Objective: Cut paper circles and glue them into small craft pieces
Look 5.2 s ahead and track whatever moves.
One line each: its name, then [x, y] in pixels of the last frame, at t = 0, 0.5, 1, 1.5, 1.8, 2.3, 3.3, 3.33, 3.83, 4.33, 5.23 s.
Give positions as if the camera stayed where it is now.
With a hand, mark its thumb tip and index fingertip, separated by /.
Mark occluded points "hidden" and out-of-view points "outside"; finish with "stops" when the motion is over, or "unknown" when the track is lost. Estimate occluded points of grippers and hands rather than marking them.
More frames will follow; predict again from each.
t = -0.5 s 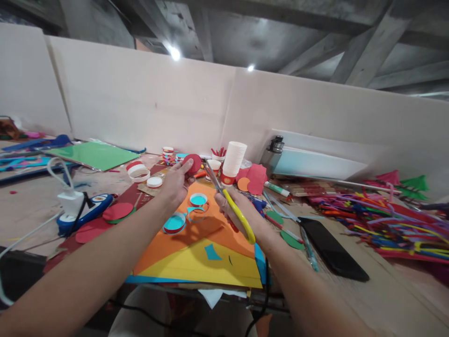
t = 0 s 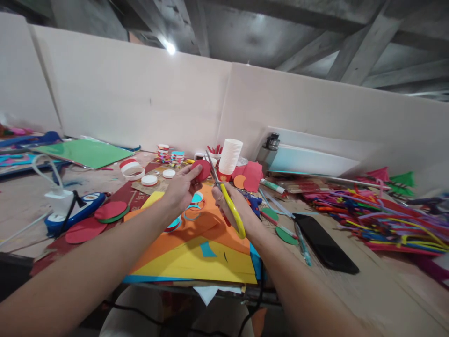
yellow-handled scissors: [223, 189] [222, 188] [223, 188] [223, 188] [224, 188] [224, 189] [225, 193] [225, 194] [224, 195] [228, 189] [241, 174]
red paper circle: [201, 170] [203, 172] [204, 173] [203, 173] [203, 172] [202, 172] [199, 173] [199, 174] [196, 175] [198, 179] [219, 183]
left hand: [204, 165]/[200, 165] [206, 167]/[203, 167] [207, 168]/[204, 168] [206, 169]/[204, 168] [207, 168]/[203, 167] [206, 168]/[202, 168] [205, 171]/[202, 172] [204, 171]/[202, 172] [202, 173]/[200, 172] [202, 178]/[201, 177] [223, 179]/[220, 182]
right hand: [209, 191]/[216, 197] [209, 191]/[215, 197] [209, 191]/[214, 194] [209, 191]/[216, 196] [209, 191]/[218, 197] [209, 191]/[218, 196] [210, 195]/[221, 201] [210, 196]/[221, 201] [209, 197]/[220, 203] [215, 188]/[221, 197] [226, 178]/[233, 166]

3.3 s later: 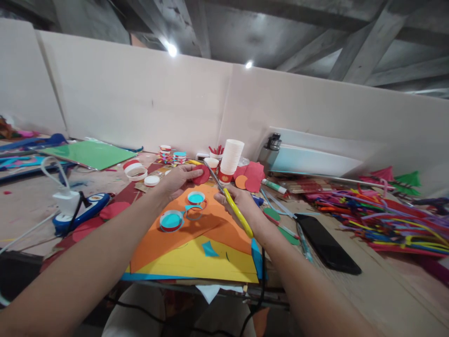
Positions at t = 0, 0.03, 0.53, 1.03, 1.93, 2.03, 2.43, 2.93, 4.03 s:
yellow-handled scissors: [227, 194] [227, 194] [226, 195] [230, 190] [242, 175] [242, 177] [248, 177] [227, 187] [228, 188]
red paper circle: [201, 174] [201, 174] [198, 176] [200, 179] [221, 183] [221, 184] [225, 177] [209, 168] [209, 169]
left hand: [207, 172]/[204, 172] [206, 172]/[204, 173] [204, 173]/[202, 173] [204, 178]/[203, 177] [225, 180]/[222, 183] [227, 181]/[225, 181] [232, 173]/[229, 174] [212, 162]/[209, 163] [213, 165]/[209, 163]
right hand: [212, 196]/[222, 201] [212, 196]/[223, 201] [210, 197]/[222, 204] [217, 188]/[223, 198] [227, 179]/[234, 167] [228, 179]/[234, 169] [232, 180]/[239, 169] [217, 190]/[217, 189] [216, 190]/[223, 195]

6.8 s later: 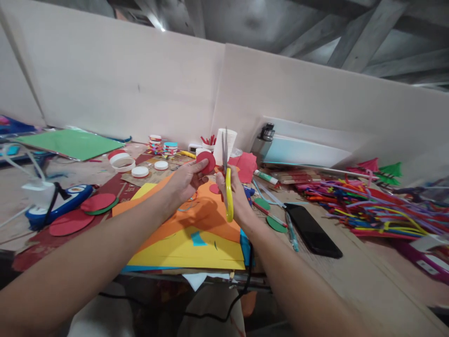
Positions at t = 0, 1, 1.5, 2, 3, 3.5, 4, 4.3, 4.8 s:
yellow-handled scissors: hidden [215, 178] [215, 178] [219, 177] [220, 177] [220, 177] [221, 177] [231, 172] [244, 168]
red paper circle: [206, 163] [199, 158] [199, 158] [198, 156] [201, 159] [200, 159] [200, 158] [204, 165] [217, 175]
left hand: [209, 160]/[209, 160] [203, 153]/[200, 158] [203, 153]/[200, 158] [203, 154]/[198, 154] [206, 158]/[202, 156] [206, 158]/[203, 155] [207, 158]/[203, 155] [211, 167]/[210, 166] [220, 173]/[219, 175]

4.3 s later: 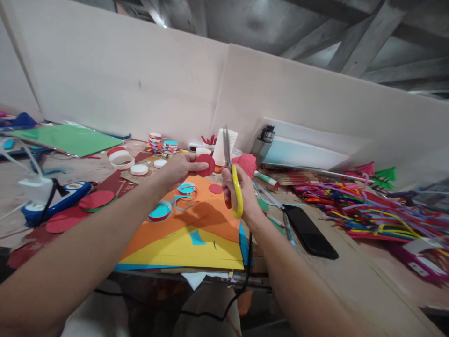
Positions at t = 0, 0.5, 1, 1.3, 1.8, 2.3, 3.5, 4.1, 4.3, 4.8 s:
yellow-handled scissors: [232, 172] [245, 169] [226, 175] [221, 179] stops
red paper circle: [205, 165] [218, 175] [201, 158] stops
left hand: [212, 166]/[211, 165] [221, 173]/[220, 175] [207, 153]/[203, 154] stops
right hand: [221, 170]/[223, 173] [226, 170]/[234, 164] [214, 175]/[217, 176] [208, 180]/[212, 182] [207, 179]/[211, 183] [206, 180]/[207, 178] [210, 181]/[215, 185] stops

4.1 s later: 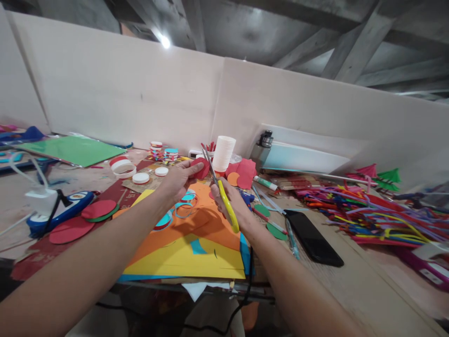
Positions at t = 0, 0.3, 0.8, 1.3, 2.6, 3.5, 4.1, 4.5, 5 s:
left hand: [206, 164]/[203, 164] [206, 164]/[203, 164] [207, 164]/[203, 164] [207, 164]/[204, 164] [207, 170]/[204, 170] [205, 170]/[204, 170] [206, 169]/[204, 170] [205, 172]/[203, 172] [202, 174]/[199, 175]

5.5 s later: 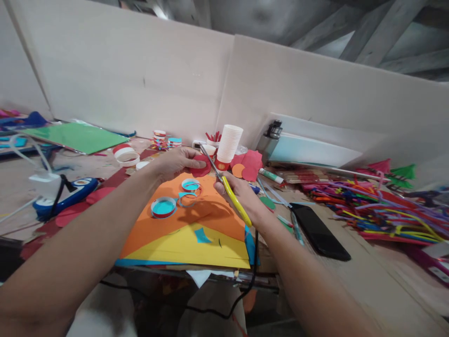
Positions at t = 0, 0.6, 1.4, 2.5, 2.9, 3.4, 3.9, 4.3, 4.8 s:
yellow-handled scissors: [224, 182] [224, 185] [229, 200] stops
red paper circle: [201, 166] [196, 168] hidden [182, 152] [186, 154] [180, 151] [181, 154] [184, 154] [190, 158]
red cup base with blue disc: [191, 186] [191, 186] [191, 186] [188, 181] [178, 208] hidden hidden hidden [179, 160]
right hand: [213, 184]/[222, 190] [211, 189]/[220, 193] [227, 199]/[229, 196] [188, 188]/[189, 169] [216, 169]/[211, 167] outside outside/[159, 312] outside [202, 185]/[196, 150]

